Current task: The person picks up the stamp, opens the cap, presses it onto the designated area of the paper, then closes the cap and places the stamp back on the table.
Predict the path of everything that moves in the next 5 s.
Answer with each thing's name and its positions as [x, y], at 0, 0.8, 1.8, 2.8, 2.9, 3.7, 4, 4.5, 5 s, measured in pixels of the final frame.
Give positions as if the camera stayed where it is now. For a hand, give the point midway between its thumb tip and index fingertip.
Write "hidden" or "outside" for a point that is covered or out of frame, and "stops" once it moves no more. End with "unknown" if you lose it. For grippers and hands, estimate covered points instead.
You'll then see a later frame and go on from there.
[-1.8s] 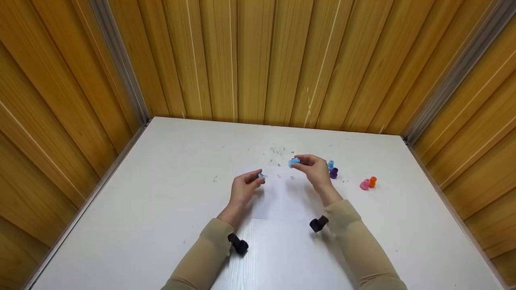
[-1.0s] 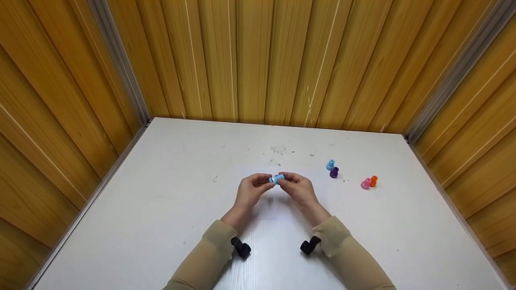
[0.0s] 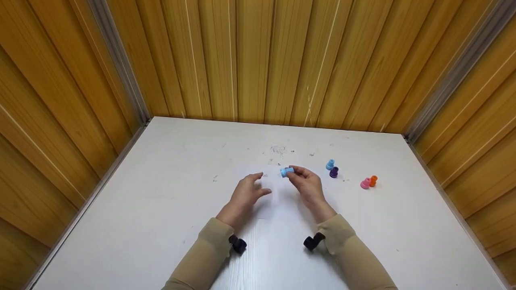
light blue stamp: [288, 171] [344, 173] [337, 183] stops
light blue stamp cap: [283, 173] [341, 176] [336, 187] stops
orange stamp: [373, 181] [373, 181] [373, 181] [373, 181] [372, 181] [375, 169] [359, 161] [302, 170] [284, 177]
orange stamp cap: [372, 185] hidden hidden hidden [371, 185] [372, 173] [356, 164] [300, 173] [282, 181]
right hand: [293, 173] [347, 174] [341, 185] [376, 177] [375, 179] [379, 168] [364, 160] [307, 168] [288, 177]

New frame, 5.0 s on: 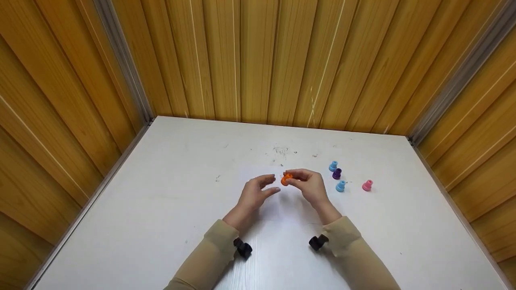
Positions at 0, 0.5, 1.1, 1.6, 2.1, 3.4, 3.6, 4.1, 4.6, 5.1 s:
orange stamp: [287, 178] [281, 180] [283, 179] [300, 170] [310, 176] [307, 179] [307, 179] [307, 179] [307, 178] [304, 168]
orange stamp cap: [285, 182] [277, 183] [278, 183] [265, 176] [260, 174] [261, 176] [261, 176] [261, 176] [261, 176] [266, 177]
left hand: [281, 185] [284, 185] [284, 186] [273, 179] [266, 177] [268, 179] [268, 178] [267, 178] [268, 179] [273, 179]
right hand: [291, 178] [285, 180] [287, 179] [303, 171] [312, 177] [309, 183] [309, 183] [309, 183] [310, 180] [305, 170]

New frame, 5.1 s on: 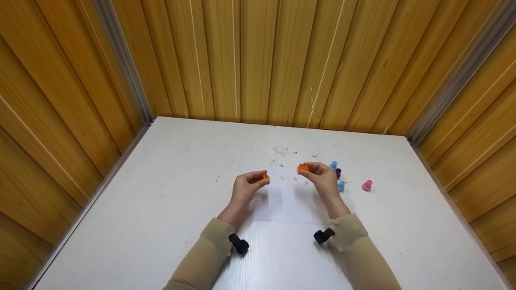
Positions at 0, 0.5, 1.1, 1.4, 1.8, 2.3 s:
orange stamp: [303, 168] [284, 178] [281, 181] [281, 181] [284, 178] hidden
orange stamp cap: [266, 177] [274, 182] [275, 182] [275, 182] [280, 180] hidden
left hand: [273, 179] [281, 183] [283, 185] [282, 184] [276, 182] unknown
right hand: [305, 170] [287, 181] [284, 184] [284, 184] [288, 180] unknown

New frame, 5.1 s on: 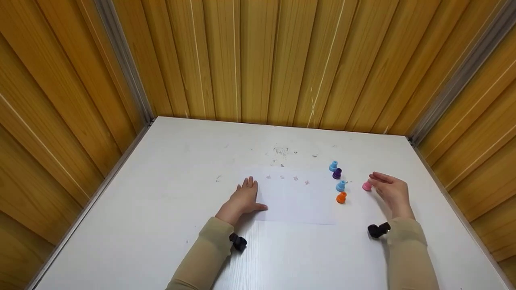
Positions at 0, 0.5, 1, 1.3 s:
pink stamp: [367, 185] [368, 185] [368, 182] [359, 169]
pink stamp cap: [366, 189] [366, 189] [365, 186] [355, 172]
right hand: [374, 179] [371, 184] [371, 180] [362, 168]

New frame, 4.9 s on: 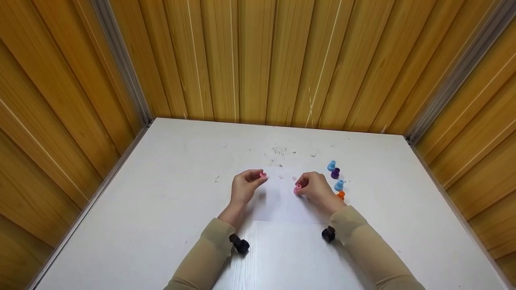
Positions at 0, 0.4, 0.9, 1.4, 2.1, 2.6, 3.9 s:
pink stamp: [298, 189] [297, 189] [298, 189] [298, 178] [283, 178] [281, 181] hidden
pink stamp cap: [263, 175] [263, 175] [263, 176] [265, 175] [274, 182] [276, 183] hidden
left hand: [270, 177] [270, 178] [270, 179] [271, 178] [280, 184] [281, 185] unknown
right hand: [300, 193] [300, 193] [300, 194] [299, 182] [286, 180] [282, 183] unknown

